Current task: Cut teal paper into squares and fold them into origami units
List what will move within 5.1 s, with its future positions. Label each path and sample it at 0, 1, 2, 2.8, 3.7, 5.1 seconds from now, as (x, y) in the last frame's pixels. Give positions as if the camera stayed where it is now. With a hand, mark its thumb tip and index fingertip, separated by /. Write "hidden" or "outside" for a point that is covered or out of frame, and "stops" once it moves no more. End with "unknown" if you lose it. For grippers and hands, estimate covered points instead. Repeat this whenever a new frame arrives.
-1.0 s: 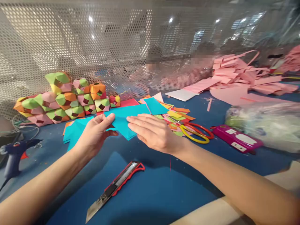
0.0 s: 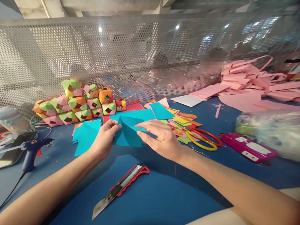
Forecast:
creased teal paper piece: (128, 133) (136, 144) stops
left hand: (124, 125)/(119, 127) (123, 141)/(126, 137) (133, 147)/(130, 138) (132, 147)/(129, 137) (132, 147)/(130, 136) (133, 151)/(131, 142)
right hand: (138, 133)/(139, 135) (147, 132)/(144, 127) (147, 131)/(144, 131) (147, 131)/(144, 131) (147, 129)/(144, 130) (149, 131)/(146, 126)

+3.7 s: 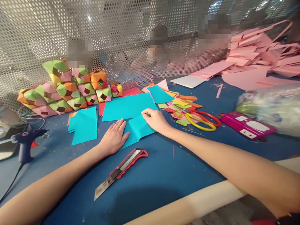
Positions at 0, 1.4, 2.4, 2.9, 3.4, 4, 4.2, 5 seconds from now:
creased teal paper piece: (135, 130) (134, 130) (134, 130) (134, 130) (134, 130) (127, 135) (128, 135) (123, 131)
left hand: (129, 133)/(126, 122) (130, 137)/(128, 128) (130, 137)/(127, 128) (129, 136)/(127, 127) (128, 136)/(127, 128) (128, 136)/(127, 128) (127, 135)/(126, 127) (121, 136)/(120, 121)
right hand: (143, 114)/(141, 115) (145, 116)/(142, 111) (146, 116)/(143, 111) (147, 116)/(146, 111) (148, 117)/(145, 111) (154, 113)/(151, 107) stops

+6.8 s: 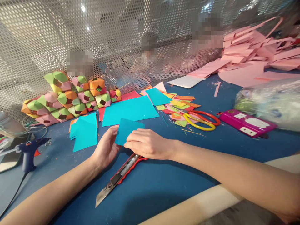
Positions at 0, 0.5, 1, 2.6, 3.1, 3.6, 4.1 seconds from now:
creased teal paper piece: (128, 130) (131, 132) (126, 128) (122, 131) (127, 139) (129, 141) (129, 142)
teal paper square: (129, 130) (132, 132) (126, 128) (122, 131) (127, 139) (129, 141) (129, 142)
yellow and red scissors: (197, 119) (197, 119) (197, 119) hidden (166, 148) (165, 149) (163, 149)
left hand: (122, 130)/(121, 128) (124, 129)/(120, 128) (119, 125)/(119, 123) (121, 128)/(117, 125) (125, 134)/(123, 126) (128, 136)/(125, 127) (128, 137)/(125, 127)
right hand: (130, 147)/(127, 149) (137, 123)/(137, 120) (134, 122)/(135, 124) unknown

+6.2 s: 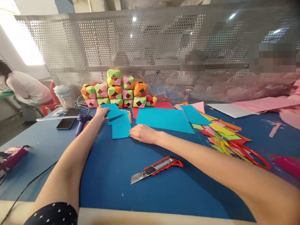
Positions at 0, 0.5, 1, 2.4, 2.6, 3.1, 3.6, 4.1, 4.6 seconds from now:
teal paper rectangle: (121, 126) (157, 122) (159, 133) (169, 125) (182, 125) (175, 129) (176, 136) (179, 138) (181, 138)
right hand: (130, 137)/(132, 138) (169, 128)/(164, 127) (177, 132)/(175, 128) (182, 127)/(184, 124) (182, 135)/(182, 133) (176, 140)/(170, 137) (188, 123)/(185, 121) (188, 126)/(187, 130) (189, 125)/(188, 129)

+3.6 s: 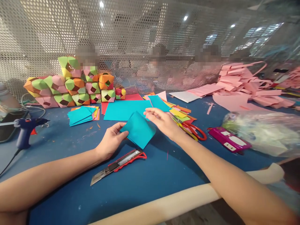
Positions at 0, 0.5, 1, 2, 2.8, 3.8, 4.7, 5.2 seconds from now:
teal paper rectangle: (139, 129) (140, 131) (142, 131) (131, 120) (130, 120) (131, 125) (131, 129) (132, 128)
left hand: (132, 131)/(132, 127) (133, 134)/(133, 127) (135, 133)/(132, 128) (125, 127)/(120, 125) (125, 127)/(122, 128) (123, 128)/(121, 123) (122, 132)/(124, 127) (129, 138)/(133, 140)
right hand: (146, 116)/(145, 113) (145, 119)/(146, 122) (147, 117)/(147, 121) (137, 128)/(141, 132) (137, 129)/(141, 133) (141, 130)/(141, 119) (140, 135)/(137, 122) (140, 134)/(135, 125)

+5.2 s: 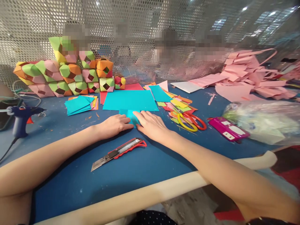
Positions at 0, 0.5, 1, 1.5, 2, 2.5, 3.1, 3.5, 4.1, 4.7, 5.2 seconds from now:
teal paper rectangle: (130, 117) (128, 118) (124, 116) (128, 116) (128, 118) (128, 121) (129, 120) (128, 118) (124, 121) (123, 117) (128, 119)
left hand: (127, 127)/(131, 130) (134, 134)/(131, 131) (135, 135)/(131, 131) (134, 135)/(130, 132) (136, 136)/(133, 131) (136, 136)/(133, 130) (136, 137)/(134, 130) (135, 137)/(134, 130) (133, 135)/(132, 129) (130, 131)/(131, 128) (121, 116)/(125, 112)
right hand: (139, 124)/(133, 115) (139, 126)/(137, 129) (129, 117)/(125, 116) (120, 117)/(113, 117) (139, 122)/(134, 112) (121, 117)/(114, 115) (121, 108)/(113, 111) (135, 92)/(120, 100) (120, 116)/(113, 115) (117, 116)/(115, 110) (124, 111)/(120, 107)

